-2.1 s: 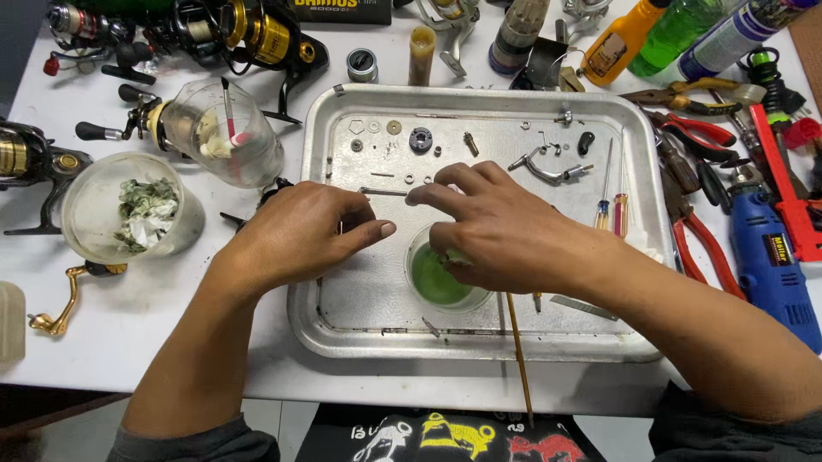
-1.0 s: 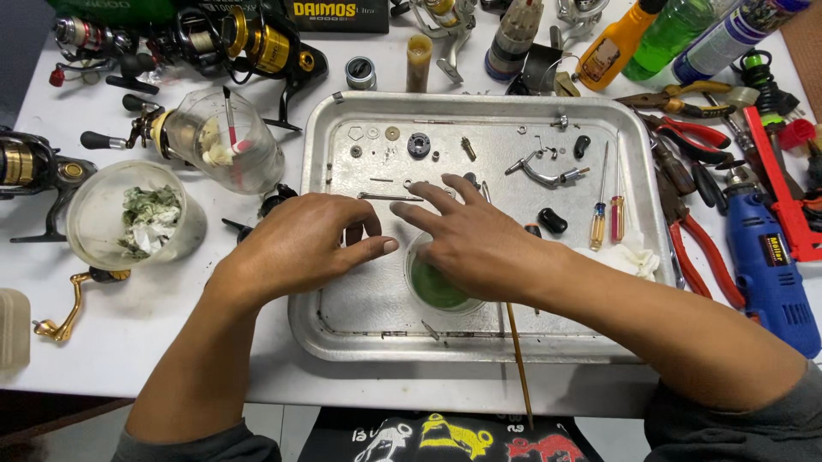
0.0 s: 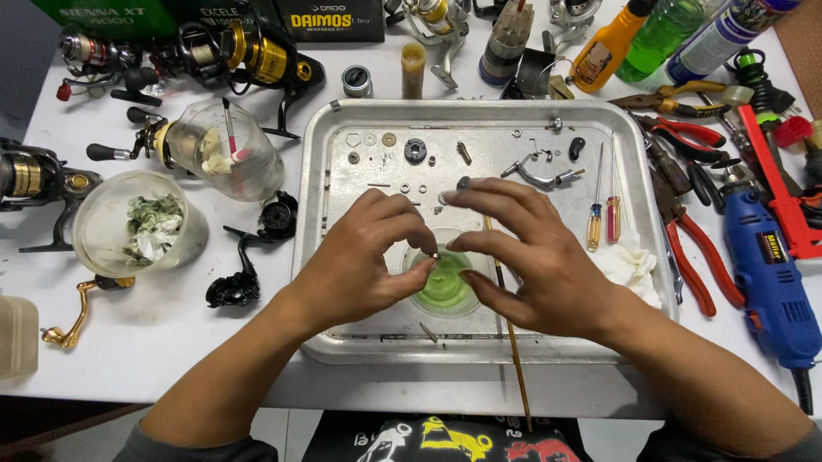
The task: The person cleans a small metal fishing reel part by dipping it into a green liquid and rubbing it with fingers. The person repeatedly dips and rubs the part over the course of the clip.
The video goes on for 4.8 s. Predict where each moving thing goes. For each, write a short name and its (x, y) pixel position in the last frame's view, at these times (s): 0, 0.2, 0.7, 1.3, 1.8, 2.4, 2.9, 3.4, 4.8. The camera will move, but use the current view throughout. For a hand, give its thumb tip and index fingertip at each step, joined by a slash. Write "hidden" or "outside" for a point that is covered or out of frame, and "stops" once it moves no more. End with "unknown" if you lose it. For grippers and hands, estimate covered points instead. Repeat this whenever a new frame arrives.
right hand: (462, 270)/(455, 248) (480, 300)/(455, 265) (503, 291)/(465, 272) (510, 287)/(467, 269) (514, 291)/(465, 270) (506, 294)/(456, 271) (511, 297)/(463, 271) (501, 294)/(464, 268) (512, 288)/(485, 248)

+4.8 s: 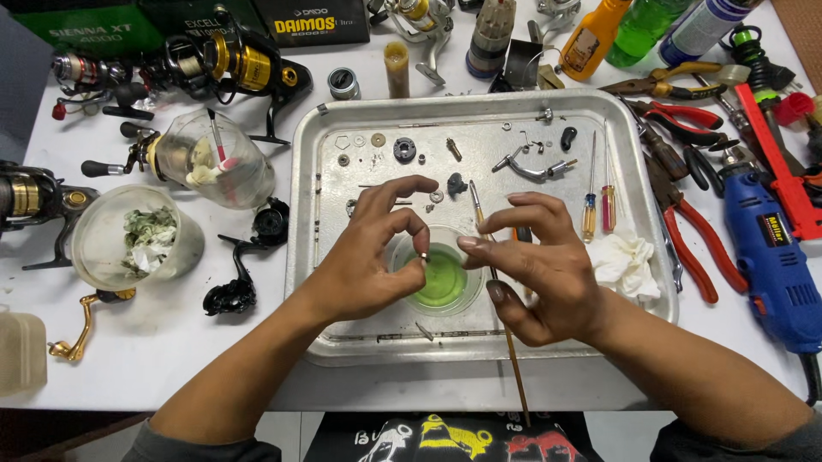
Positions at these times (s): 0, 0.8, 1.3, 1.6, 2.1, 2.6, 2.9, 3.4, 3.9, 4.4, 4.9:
small metal bearing: (424, 257) (435, 275) (435, 275) (435, 275) (435, 275) (431, 265) (429, 258) (435, 252) (429, 260) (432, 265) (433, 269)
left hand: (413, 271)/(422, 256) (432, 249)/(422, 243) (418, 254)/(417, 242) (418, 251)/(415, 243) (412, 258)/(405, 252) (398, 244)/(393, 240) (434, 272)/(422, 250) (434, 261)/(433, 250) (428, 266)/(429, 254) (425, 277)/(429, 262) (431, 278)/(433, 261)
right hand: (497, 284)/(468, 245) (481, 253)/(463, 219) (477, 239)/(463, 224) (472, 245)/(460, 233) (448, 277)/(448, 266) (429, 257)/(413, 245) (431, 268)/(437, 255) (467, 274)/(459, 258) (478, 289)/(443, 274) (494, 288)/(452, 271) (495, 289)/(445, 273)

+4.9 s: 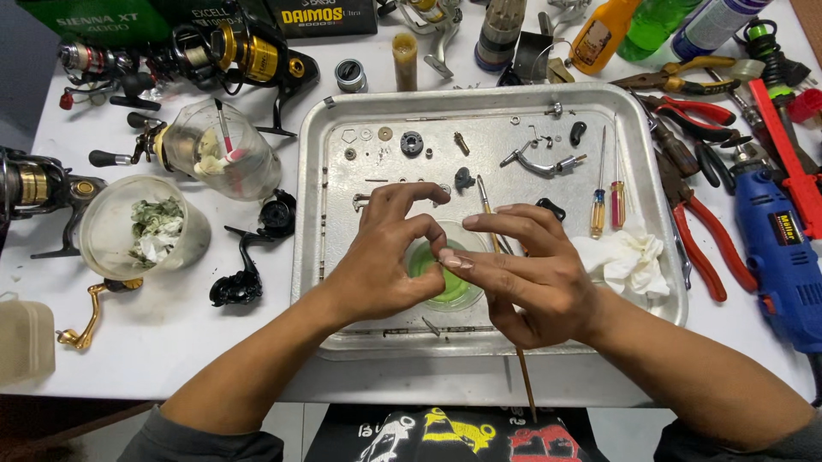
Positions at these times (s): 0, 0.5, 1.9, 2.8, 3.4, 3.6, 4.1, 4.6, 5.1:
right hand: (501, 280)/(451, 263) (495, 286)/(445, 267) (497, 292)/(447, 269) (505, 292)/(454, 266) (489, 291)/(445, 266) (493, 298)/(449, 266) (486, 297)/(448, 270) (502, 297)/(453, 269) (507, 297)/(457, 272)

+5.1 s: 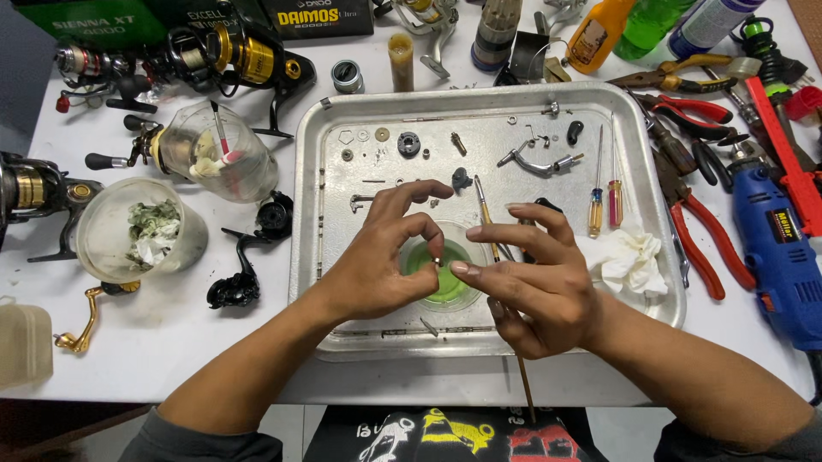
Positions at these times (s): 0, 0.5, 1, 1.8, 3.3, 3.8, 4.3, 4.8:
left hand: (430, 274)/(435, 260) (433, 276)/(440, 261) (435, 275)/(438, 263) (432, 279)/(435, 263) (437, 249)/(434, 242) (415, 280)/(422, 261) (404, 290)/(413, 260) (442, 265)/(434, 249)
right hand: (506, 297)/(456, 272) (494, 306)/(452, 271) (492, 301)/(446, 273) (498, 310)/(454, 277) (489, 241)/(472, 219) (434, 276)/(442, 259) (419, 262)/(429, 244) (447, 255)/(453, 249)

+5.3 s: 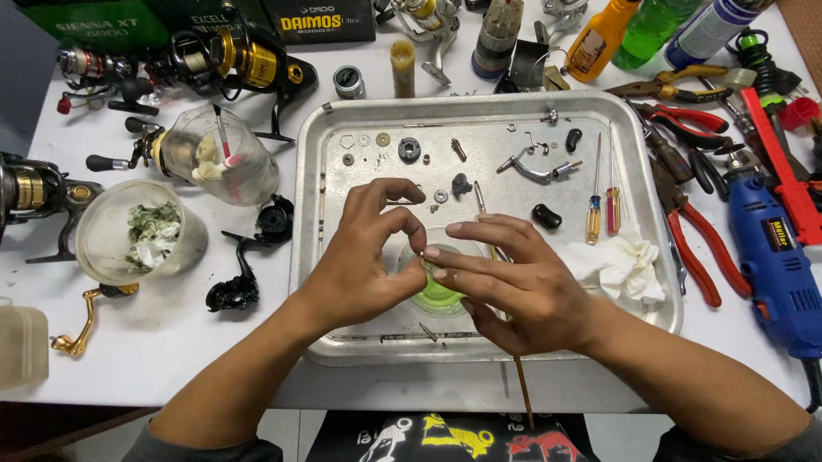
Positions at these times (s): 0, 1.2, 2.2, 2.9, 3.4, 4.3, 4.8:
small metal bearing: (421, 254) (438, 270) (438, 270) (437, 269) (436, 268) (434, 267) (443, 260)
left hand: (418, 265)/(421, 252) (433, 283)/(434, 269) (433, 282)/(438, 266) (433, 281)/(436, 266) (431, 281)/(439, 265) (424, 281)/(429, 267) (438, 263)/(440, 255)
right hand: (468, 297)/(440, 277) (490, 305)/(452, 271) (492, 307)/(453, 270) (489, 315)/(456, 270) (483, 314)/(453, 276) (498, 302)/(471, 262) (483, 248)/(469, 231)

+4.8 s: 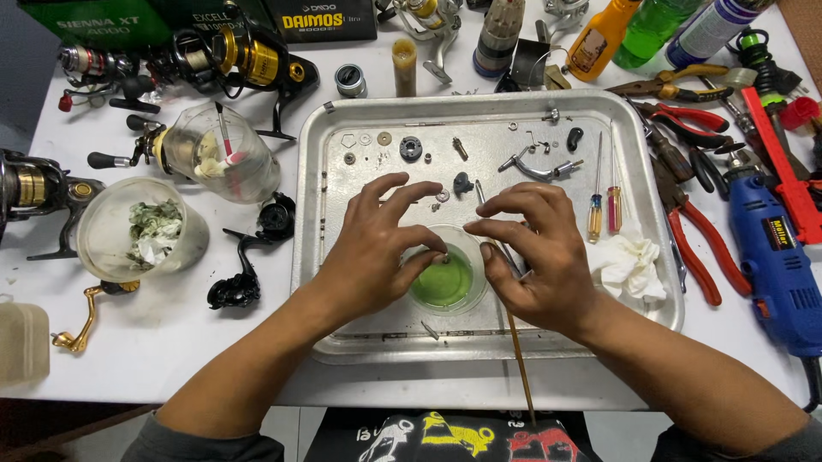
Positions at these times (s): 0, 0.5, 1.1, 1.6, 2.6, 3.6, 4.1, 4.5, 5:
small metal bearing: (444, 257) (440, 266) (436, 256) (434, 247) (427, 251) (431, 251) (436, 254) (435, 248) (434, 238)
left hand: (439, 260)/(441, 252) (429, 243)/(425, 228) (414, 240)/(405, 236) (435, 257)/(429, 237) (426, 254)/(421, 251) (432, 257)/(424, 250) (432, 260)/(430, 253) (431, 254)/(427, 246) (431, 243)/(429, 239)
right hand: (484, 244)/(471, 227) (466, 245)/(469, 234) (432, 257)/(425, 243) (433, 259)/(444, 247) (468, 262)/(470, 246) (455, 239)/(462, 222) (574, 68)/(572, 63) (568, 78)/(587, 50) (559, 57)/(563, 58)

